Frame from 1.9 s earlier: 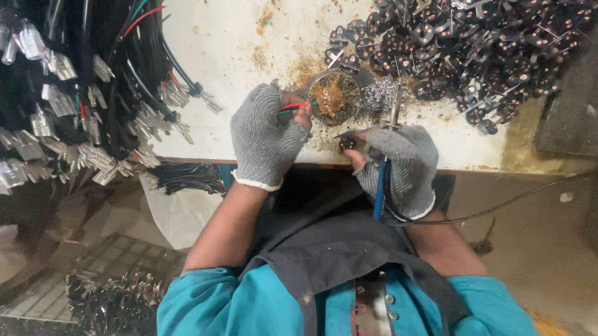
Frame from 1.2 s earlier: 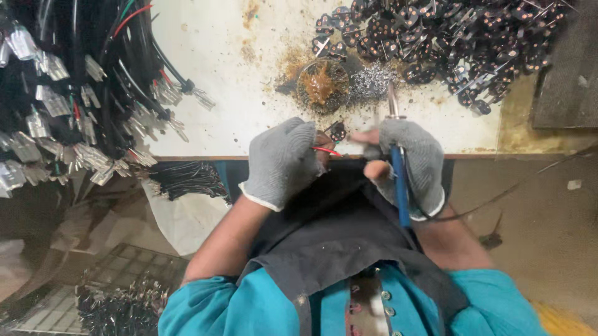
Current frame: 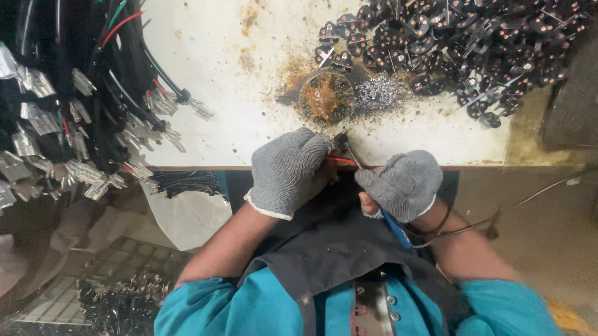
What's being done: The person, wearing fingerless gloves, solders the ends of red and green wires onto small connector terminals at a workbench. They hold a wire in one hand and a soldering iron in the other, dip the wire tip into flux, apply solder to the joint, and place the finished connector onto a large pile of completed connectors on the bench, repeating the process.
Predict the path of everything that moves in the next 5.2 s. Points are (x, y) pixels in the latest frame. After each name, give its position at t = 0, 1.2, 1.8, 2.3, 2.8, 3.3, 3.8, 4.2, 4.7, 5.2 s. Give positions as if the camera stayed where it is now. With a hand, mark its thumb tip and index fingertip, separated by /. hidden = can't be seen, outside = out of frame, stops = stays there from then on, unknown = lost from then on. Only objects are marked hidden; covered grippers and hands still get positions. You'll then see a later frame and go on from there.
blue-handled soldering iron: (377, 199) (375, 196) (385, 189) (383, 189) (384, 188) (382, 187) (393, 178) (401, 184) (430, 178) (413, 160)
black cable with red and green wires: (333, 159) (331, 155) (331, 154) (334, 156) (335, 157) (335, 155) (335, 155) (334, 155) (333, 164) (346, 169)
small round black connector: (341, 142) (341, 142) (341, 142) (341, 142) (341, 142) (341, 142) (341, 142) (341, 142) (340, 155) (348, 159)
left hand: (331, 166)/(326, 153) (329, 162)/(325, 151) (328, 158)/(327, 148) (334, 164)/(327, 150) (335, 165)/(328, 150) (334, 161)/(329, 148) (334, 166)/(331, 147) (335, 164)/(328, 151) (324, 167)/(318, 164) (335, 171)/(331, 169)
right hand: (363, 192)/(360, 179) (366, 195)/(358, 181) (366, 178)/(368, 171) (358, 176)/(361, 169) (361, 178)/(363, 175) (362, 187)/(366, 175) (366, 169)/(378, 165) (382, 175)/(390, 171) (400, 178)/(400, 165) (356, 164)/(362, 160)

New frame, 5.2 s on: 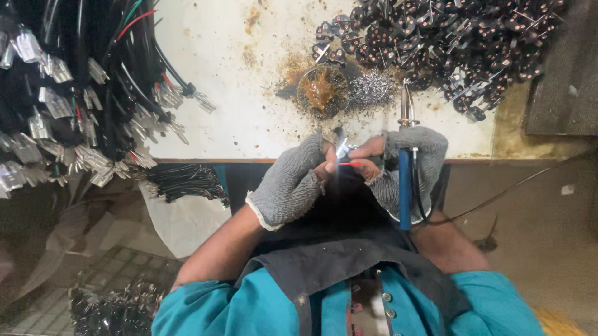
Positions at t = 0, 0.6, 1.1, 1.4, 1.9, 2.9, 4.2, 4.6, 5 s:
blue-handled soldering iron: (406, 156) (404, 159) (416, 191) (411, 176) (423, 142) (408, 147) (366, 154) (371, 154) (370, 153)
black cable with red and green wires: (342, 164) (342, 161) (345, 172) (342, 176) (273, 112) (277, 105) (324, 151) (326, 144) (328, 143)
small round black connector: (344, 151) (348, 146) (344, 149) (316, 130) (262, 65) (270, 62) (337, 146) (336, 142) (336, 140)
left hand: (331, 164)/(327, 164) (336, 168)/(342, 157) (339, 180)/(352, 168) (342, 182)/(338, 173) (296, 113)/(283, 117) (297, 106)/(285, 105) (319, 171)/(319, 160) (322, 160)/(317, 147) (324, 151)/(320, 143)
right hand: (352, 160)/(358, 156) (355, 168)/(358, 163) (358, 181)/(365, 173) (359, 181)/(362, 174) (368, 138)/(382, 136) (364, 136)/(369, 135) (340, 150)/(342, 143) stops

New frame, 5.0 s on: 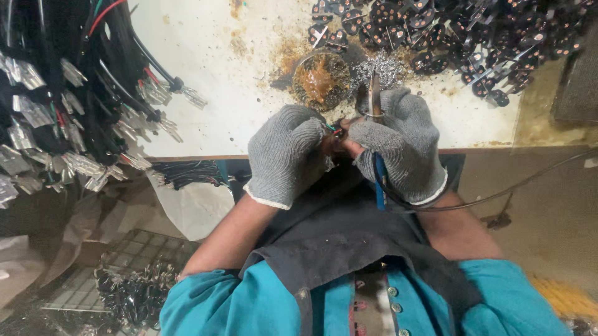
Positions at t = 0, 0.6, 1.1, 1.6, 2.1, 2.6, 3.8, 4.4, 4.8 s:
blue-handled soldering iron: (377, 142) (386, 189) (381, 193) (390, 187) (385, 192) (384, 190) (475, 71) (422, 132) (396, 132)
small round black connector: hidden hidden hidden hidden hidden hidden (434, 56) (388, 125) (375, 107)
left hand: (327, 140)/(322, 133) (332, 142)/(324, 132) (332, 153)/(325, 135) (331, 142)/(323, 131) (337, 144)/(324, 135) (332, 142)/(325, 132) (336, 131)/(326, 132) (336, 132)/(325, 129) (334, 142)/(324, 135)
right hand: (343, 144)/(349, 131) (367, 182)/(365, 173) (367, 190)/(365, 178) (370, 181)/(369, 162) (372, 188)/(366, 175) (369, 183)/(365, 169) (432, 71)/(460, 56) (385, 126)/(389, 122) (378, 120)/(374, 114)

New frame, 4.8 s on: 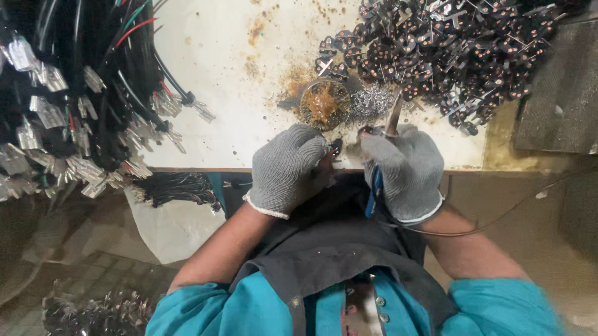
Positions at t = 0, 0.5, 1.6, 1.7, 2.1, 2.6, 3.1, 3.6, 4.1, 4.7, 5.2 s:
blue-handled soldering iron: (383, 155) (370, 161) (386, 152) (380, 155) (369, 162) (397, 170) (393, 190) (384, 203) (404, 172) (414, 180) (380, 154)
black cable with red and green wires: (328, 154) (325, 156) (345, 19) hidden hidden hidden hidden hidden hidden hidden hidden
black cable with red and green wires: hidden hidden hidden hidden (151, 79) (186, 128) (326, 196) (335, 171) (331, 182) (299, 196) (281, 117)
small round black connector: (365, 133) (346, 131) (347, 138) (345, 139) stops
left hand: (327, 162)/(319, 155) (323, 157)/(319, 153) (287, 42)/(269, 53) (343, 12)/outside (176, 100)/(151, 82) (193, 141)/(188, 149) (306, 230)/(311, 195) (329, 180)/(328, 169) (338, 194)/(330, 181) (321, 182)/(310, 177) (298, 125)/(280, 122)
right hand: (367, 144)/(365, 138) (349, 140)/(350, 146) (340, 151)/(359, 131) (339, 143)/(358, 131) (356, 141)/(353, 146) (349, 166)/(359, 144) (348, 200)/(350, 192) (354, 204)/(359, 196) (354, 184)/(357, 180) (361, 174)/(365, 169) (341, 148)/(364, 143)

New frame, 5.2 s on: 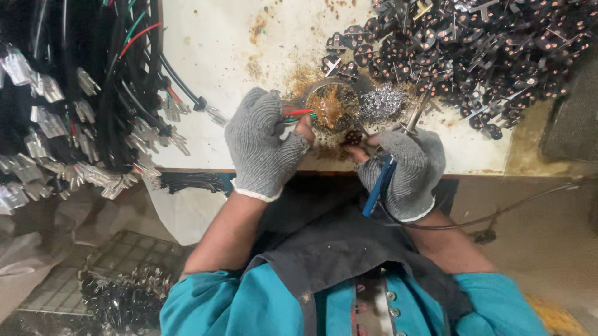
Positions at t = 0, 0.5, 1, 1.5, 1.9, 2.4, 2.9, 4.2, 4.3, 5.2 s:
blue-handled soldering iron: (395, 154) (389, 158) (394, 196) (389, 203) (388, 201) (381, 206) (388, 202) (399, 158) (406, 157) (408, 159)
black cable with red and green wires: (290, 115) (303, 167) (334, 155) (339, 155) (339, 157) (340, 156) (339, 153) (339, 148) (339, 149) (344, 166)
small round black connector: (353, 138) (346, 142) (346, 147) (346, 147) (346, 147) (346, 147) (346, 147) (346, 147) (346, 147) (351, 154)
left hand: (308, 123)/(288, 120) (318, 170)/(312, 167) (337, 168)/(325, 155) (336, 166)/(330, 154) (338, 166)/(337, 144) (335, 165)/(334, 148) (343, 166)/(333, 151) (341, 154)/(332, 144) (344, 157)/(333, 145) (341, 171)/(338, 163)
right hand: (354, 146)/(378, 143) (354, 154)/(366, 145) (368, 202)/(379, 170) (372, 191)/(371, 182) (372, 193)/(374, 179) (368, 187)/(365, 174) (367, 196)/(368, 175) (370, 146)/(379, 132) (365, 165)/(372, 142) (354, 164)/(364, 156)

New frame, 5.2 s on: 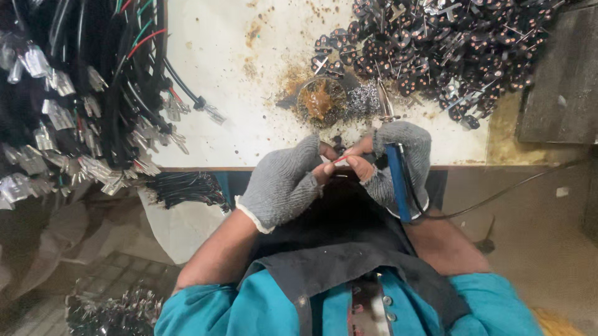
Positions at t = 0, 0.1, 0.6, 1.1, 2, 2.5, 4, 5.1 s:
blue-handled soldering iron: (393, 152) (397, 154) (397, 163) (395, 162) (405, 160) (413, 168) (398, 150) (388, 173)
black cable with red and green wires: (335, 162) (336, 164) (335, 166) (333, 171) (311, 171) (336, 179) (271, 116) (308, 185)
small round black connector: (340, 149) (337, 145) (337, 141) (337, 144) (352, 157) (359, 162) (266, 72) (327, 157)
left hand: (332, 167)/(329, 160) (336, 171)/(330, 168) (331, 170)/(329, 170) (326, 184)/(329, 174) (387, 305)/(384, 289) (362, 252)/(363, 228) (290, 115)/(279, 117) (313, 202)/(302, 195)
right hand: (343, 159)/(353, 153) (347, 156)/(355, 153) (347, 169)/(353, 164) (344, 173)/(353, 166) (358, 174)/(394, 142) (365, 185)/(381, 166) (360, 149)/(381, 138) (336, 180)/(346, 149)

